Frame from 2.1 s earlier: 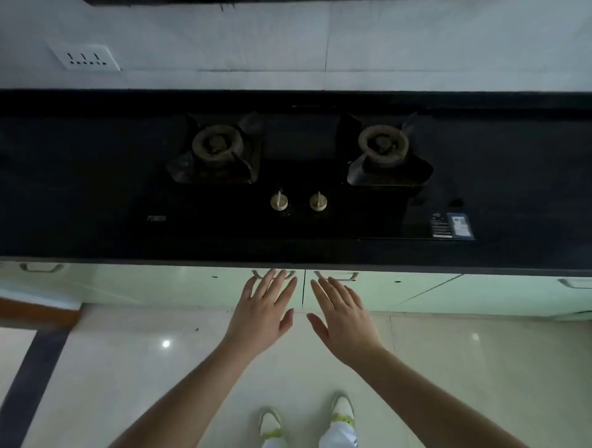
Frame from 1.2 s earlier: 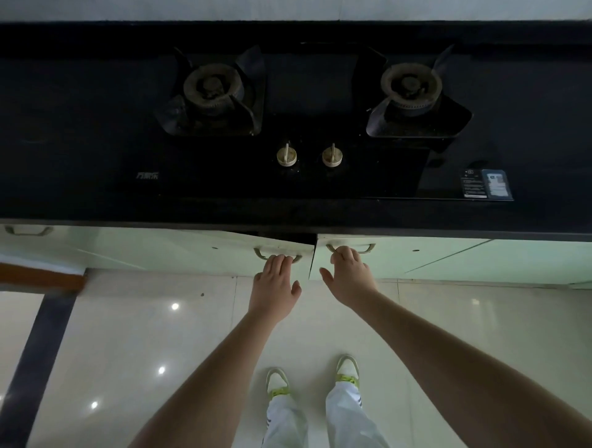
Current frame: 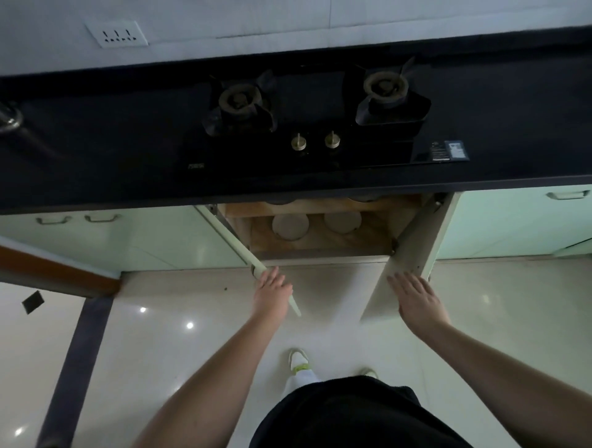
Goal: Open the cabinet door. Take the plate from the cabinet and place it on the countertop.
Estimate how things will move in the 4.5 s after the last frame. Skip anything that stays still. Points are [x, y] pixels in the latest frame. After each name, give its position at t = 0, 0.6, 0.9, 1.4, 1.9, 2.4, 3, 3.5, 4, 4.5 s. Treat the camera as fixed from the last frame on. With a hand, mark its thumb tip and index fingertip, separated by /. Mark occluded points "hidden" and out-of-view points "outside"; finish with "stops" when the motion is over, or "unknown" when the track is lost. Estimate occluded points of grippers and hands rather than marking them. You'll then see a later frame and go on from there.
pale green cabinet door: [246, 254] [251, 266] [245, 268] [229, 281] [203, 286] [200, 286] [207, 255] stops
pale green cabinet door: [414, 254] [438, 265] [452, 267] stops
left hand: [291, 288]/[289, 274] [273, 321]/[272, 301] [264, 327]/[265, 302] [220, 352]/[221, 326] [167, 365]/[168, 335] [168, 357]/[167, 336] [238, 289]/[228, 260] [260, 248]/[248, 225] [276, 234]/[265, 217] [279, 224]/[269, 210]
right hand: [401, 300]/[393, 271] [449, 321]/[453, 306] [459, 321]/[467, 308] [381, 320]/[385, 295] [301, 331]/[308, 299] [276, 328]/[285, 296] [285, 292]/[294, 258] [290, 245]/[295, 218] [295, 233]/[297, 214] [291, 225]/[294, 209]

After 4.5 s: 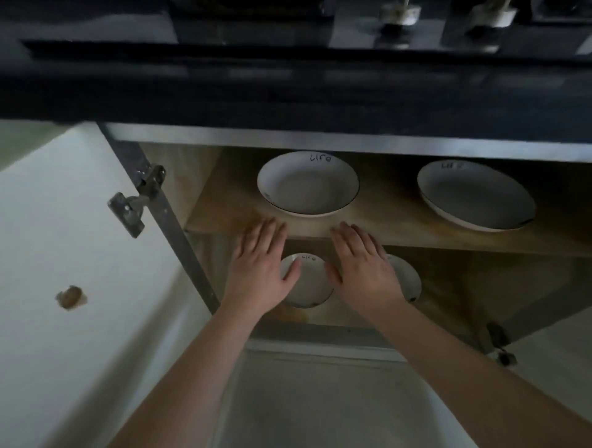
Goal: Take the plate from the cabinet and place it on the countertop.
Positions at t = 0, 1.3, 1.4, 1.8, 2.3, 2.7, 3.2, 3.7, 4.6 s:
white "Life" plate with patterned rim: [308, 183] [306, 189] [307, 189] [310, 205] [310, 207] [313, 205] [319, 214] hidden hidden
left hand: [300, 255]/[281, 226] [231, 171]/[247, 180] [230, 170]/[249, 181] [236, 175]/[249, 197] [247, 191]/[258, 199] [260, 216]/[256, 201] [235, 263]/[235, 233] unknown
right hand: [326, 261]/[334, 230] [384, 181]/[366, 187] [386, 183]/[364, 189] [388, 179]/[368, 192] [357, 210]/[356, 201] [367, 213]/[358, 196] [413, 247]/[384, 213] unknown

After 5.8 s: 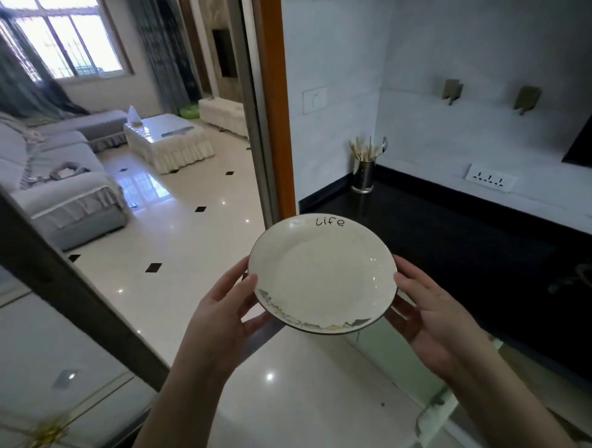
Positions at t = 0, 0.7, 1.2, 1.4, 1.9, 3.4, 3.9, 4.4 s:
white "Life" plate with patterned rim: [323, 273] [344, 167] [329, 148] [330, 147] [351, 176] [358, 194] [362, 197] [362, 197]
left hand: [268, 280]/[262, 258] [301, 174]/[303, 169] [301, 159]/[305, 153] [308, 152]/[311, 149] [330, 181]/[332, 175] [338, 200]/[343, 193] [334, 194]/[335, 193] [353, 164]/[355, 161]
right hand: [392, 277]/[385, 257] [392, 182]/[386, 170] [367, 161]/[364, 151] [364, 165]/[364, 155] [374, 191]/[377, 185] [377, 206]/[380, 208] [382, 207]/[385, 207] [373, 180]/[377, 184]

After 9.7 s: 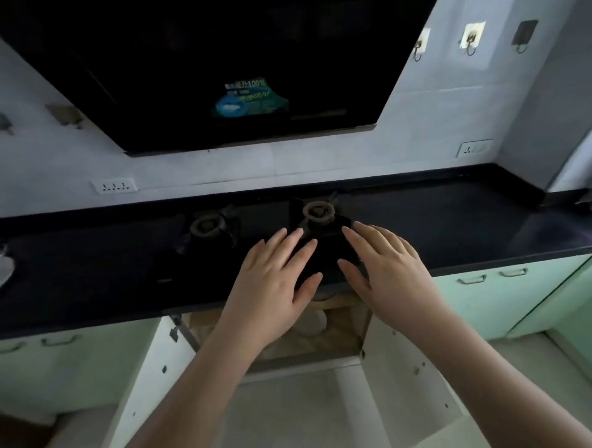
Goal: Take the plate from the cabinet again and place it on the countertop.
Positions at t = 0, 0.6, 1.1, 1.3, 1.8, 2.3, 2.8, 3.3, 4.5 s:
white "Life" plate with cartoon cats: hidden hidden hidden hidden [315, 293] [315, 293] [315, 293] [316, 289] [302, 304]
left hand: [318, 273]/[311, 240] [315, 303]/[311, 287] [308, 322]/[303, 309] [307, 327]/[303, 314] [304, 330]/[301, 318] [295, 324]/[291, 309] [297, 318]/[293, 310] [297, 289]/[298, 290] [281, 308]/[282, 304]
right hand: [342, 260]/[348, 231] [331, 292]/[332, 267] [328, 315]/[327, 295] [324, 319]/[326, 301] [319, 326]/[321, 311] [319, 323]/[322, 309] [318, 323]/[320, 308] [320, 320]/[319, 307] [331, 302]/[327, 298]

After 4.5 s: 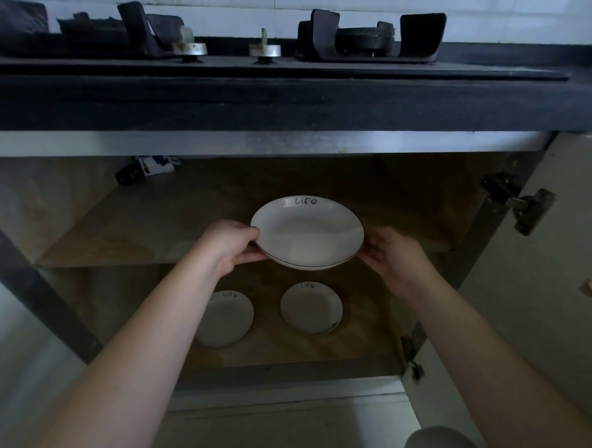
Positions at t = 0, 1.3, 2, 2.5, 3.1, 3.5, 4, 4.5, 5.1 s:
white "Life" plate with cartoon cats: [307, 232] [319, 280] hidden hidden hidden hidden hidden hidden hidden
left hand: [259, 240]/[261, 233] [234, 314]/[243, 294] unknown
right hand: [375, 232]/[365, 226] [410, 284]/[395, 268] unknown

